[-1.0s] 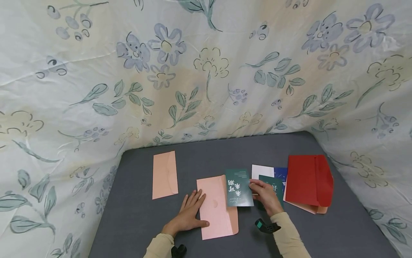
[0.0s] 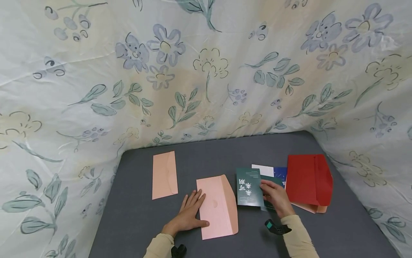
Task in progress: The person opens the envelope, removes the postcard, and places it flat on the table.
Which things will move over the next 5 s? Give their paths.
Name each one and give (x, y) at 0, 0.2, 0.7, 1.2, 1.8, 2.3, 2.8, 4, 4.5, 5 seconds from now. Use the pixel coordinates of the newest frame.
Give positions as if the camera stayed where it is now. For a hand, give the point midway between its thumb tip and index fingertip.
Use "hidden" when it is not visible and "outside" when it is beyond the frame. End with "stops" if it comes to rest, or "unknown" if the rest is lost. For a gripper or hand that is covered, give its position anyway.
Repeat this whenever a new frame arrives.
dark green postcard with white lettering: (249, 187) (253, 187) (255, 189) (254, 191) (253, 193) stops
right hand: (263, 183) (266, 183) (268, 185) (267, 188) (266, 189) (267, 191) (269, 192) (257, 189) (244, 191) (236, 197)

